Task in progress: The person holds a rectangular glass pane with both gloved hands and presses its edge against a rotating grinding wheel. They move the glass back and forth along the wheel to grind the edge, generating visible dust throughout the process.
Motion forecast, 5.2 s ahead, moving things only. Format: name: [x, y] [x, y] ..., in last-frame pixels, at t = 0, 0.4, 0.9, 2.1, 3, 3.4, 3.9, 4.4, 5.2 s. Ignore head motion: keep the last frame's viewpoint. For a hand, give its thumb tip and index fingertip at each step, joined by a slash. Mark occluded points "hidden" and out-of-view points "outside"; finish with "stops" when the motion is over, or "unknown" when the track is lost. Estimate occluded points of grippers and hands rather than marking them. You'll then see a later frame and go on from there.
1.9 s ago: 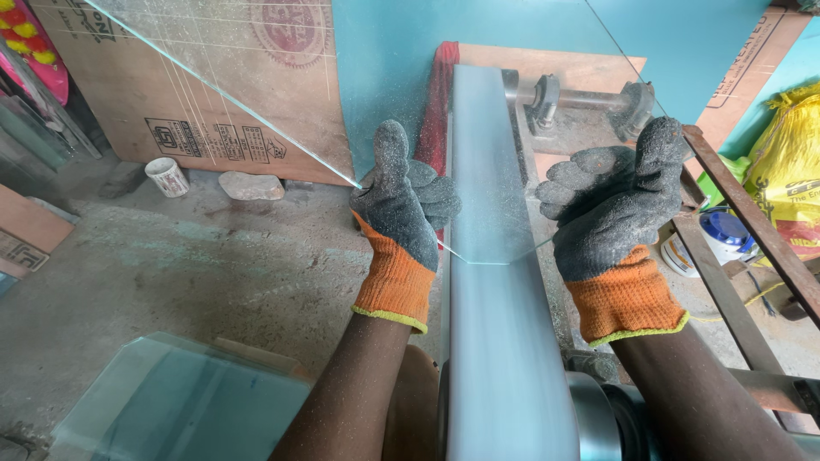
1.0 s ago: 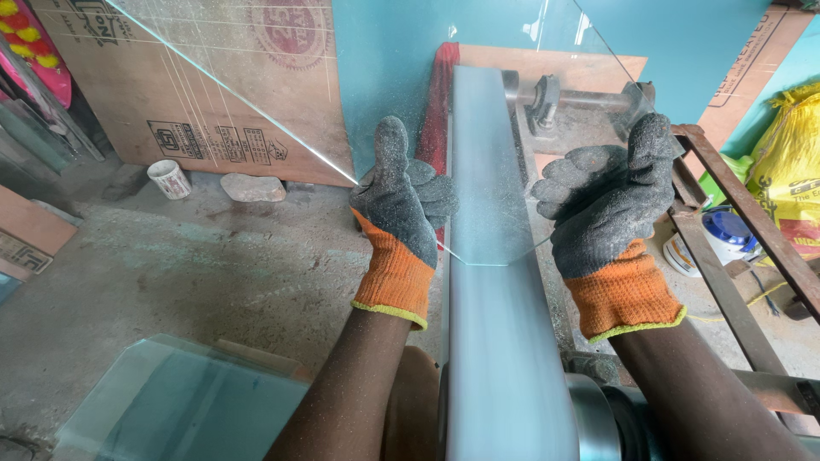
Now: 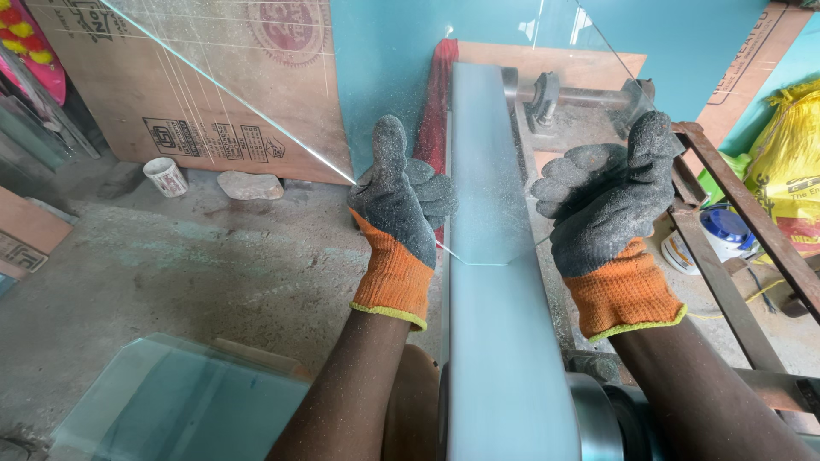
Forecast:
clear glass pane with clipped corners: [429, 83] [427, 83] [427, 84] [410, 81] [407, 81] [405, 82] [400, 81] [391, 84] [381, 87]
left hand: [391, 120]/[404, 179] [390, 119]/[397, 184] [391, 120]/[400, 178] [384, 128]/[406, 178] [379, 128]/[410, 166] [376, 129]/[408, 167] [374, 130]/[403, 175] [373, 132]/[400, 183] [372, 140]/[402, 187]
right hand: [659, 119]/[597, 133] [659, 118]/[593, 138] [657, 117]/[594, 127] [677, 138]/[602, 160] [674, 138]/[593, 162] [673, 140]/[597, 159] [669, 140]/[611, 147] [667, 136]/[617, 119] [666, 114]/[621, 93]

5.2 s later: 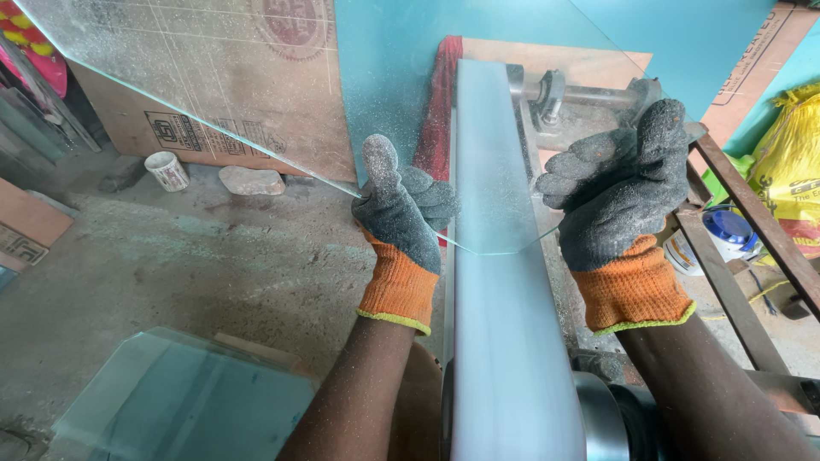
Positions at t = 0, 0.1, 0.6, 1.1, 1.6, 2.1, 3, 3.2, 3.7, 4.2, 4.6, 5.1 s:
clear glass pane with clipped corners: [387, 87] [388, 88] [383, 91] [376, 94] [370, 99] [368, 103] [367, 109] [367, 112] stops
left hand: [377, 140]/[406, 188] [377, 138]/[400, 196] [373, 149]/[392, 196] [366, 150]/[397, 200] [367, 164]/[399, 194] [374, 179]/[402, 187] [370, 181]/[403, 195] [373, 182]/[404, 197] [374, 186]/[405, 201] stops
right hand: [674, 116]/[628, 94] [674, 117]/[624, 105] [671, 106]/[628, 94] [669, 103]/[619, 104] [658, 105]/[607, 111] [657, 90]/[594, 120] [646, 90]/[580, 126] [647, 94]/[583, 121] [645, 86]/[579, 124] [638, 86]/[577, 122] [633, 86]/[574, 121] [630, 88]/[574, 116]

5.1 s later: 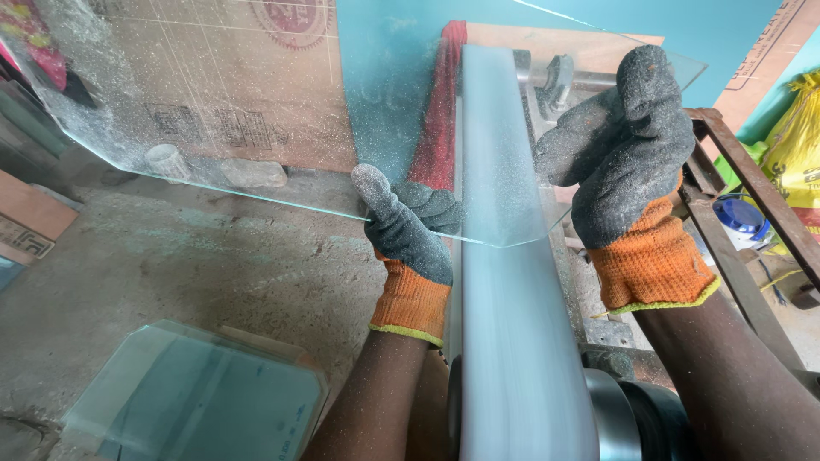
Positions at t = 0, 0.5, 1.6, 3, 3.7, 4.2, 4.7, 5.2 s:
clear glass pane with clipped corners: [368, 102] [367, 102] [369, 106] [365, 110] [362, 114] [361, 115] [363, 114] [361, 123]
left hand: [372, 179]/[407, 193] [371, 180]/[407, 194] [370, 180]/[408, 194] [371, 187]/[412, 199] [369, 188]/[411, 200] [368, 192]/[410, 203] stops
right hand: [648, 69]/[586, 100] [654, 71]/[590, 101] [651, 72]/[591, 98] [633, 93]/[594, 85] [630, 64]/[581, 100] [630, 60]/[580, 91] [624, 53]/[575, 80] [613, 49]/[573, 79]

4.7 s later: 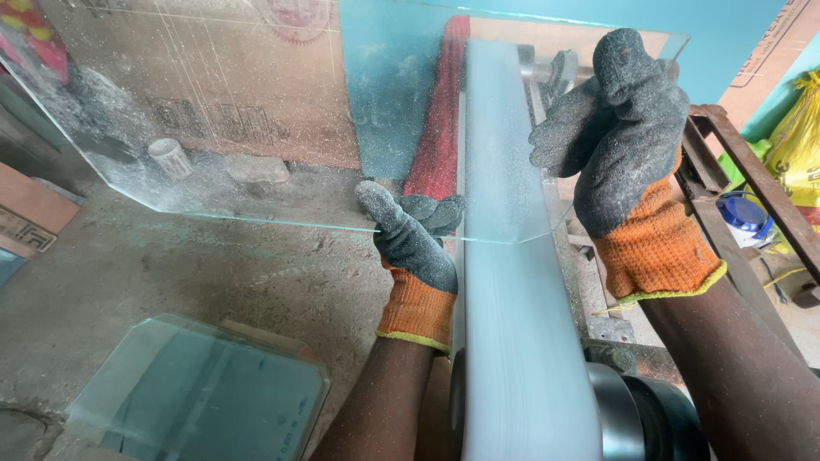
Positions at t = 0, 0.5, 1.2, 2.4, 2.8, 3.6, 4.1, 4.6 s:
clear glass pane with clipped corners: [364, 114] [362, 124] [361, 117] [379, 102] [409, 90] [449, 85] [466, 83] [483, 81]
left hand: [368, 195]/[412, 206] [368, 197]/[411, 209] [365, 187]/[412, 202] [365, 175]/[399, 182] [360, 134]/[400, 163] [378, 109]/[413, 164] [384, 101]/[418, 158] [405, 88]/[437, 150]
right hand: [628, 55]/[578, 82] [617, 51]/[575, 80] [634, 65]/[589, 69] [668, 88]/[611, 90] [704, 98]/[642, 97] [723, 130]/[644, 139] [724, 134]/[646, 153] [731, 139]/[652, 144]

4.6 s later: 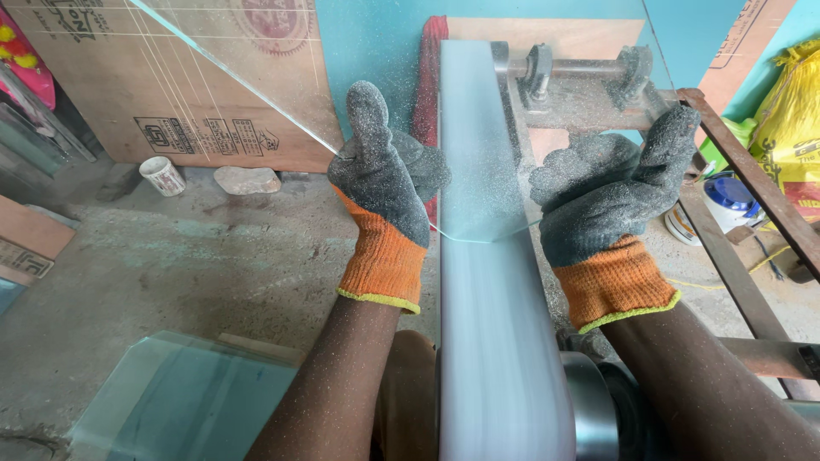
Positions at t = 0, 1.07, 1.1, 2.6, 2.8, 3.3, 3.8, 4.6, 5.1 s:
clear glass pane with clipped corners: [442, 77] [469, 70] [470, 69] [512, 74] [505, 75] [503, 76] [505, 78] stops
left hand: [363, 88]/[403, 147] [379, 68]/[405, 138] [380, 68]/[406, 138] [418, 55]/[438, 121] [399, 77]/[440, 115] [413, 99]/[451, 150] [414, 93]/[445, 151] stops
right hand: [689, 117]/[615, 128] [697, 131]/[612, 154] [696, 132]/[611, 152] [636, 75]/[635, 120] [632, 65]/[637, 117] [620, 73]/[627, 130] [617, 80]/[624, 131] [611, 78]/[620, 133] [613, 86]/[615, 132]

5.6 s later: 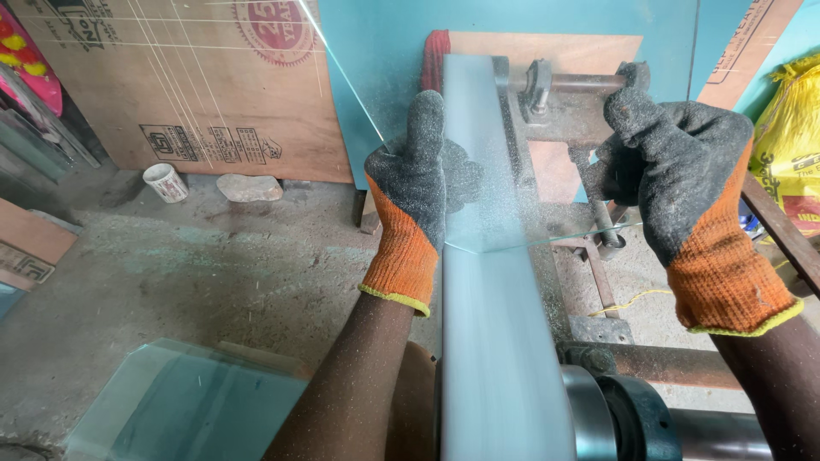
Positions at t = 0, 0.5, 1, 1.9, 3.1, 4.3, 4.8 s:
clear glass pane with clipped corners: [519, 95] [524, 93] [530, 88] stops
left hand: [433, 97]/[448, 164] [435, 95]/[454, 158] [445, 93]/[457, 154] [450, 94]/[462, 154] [453, 92]/[461, 150] [445, 95]/[464, 141] [448, 93]/[463, 150]

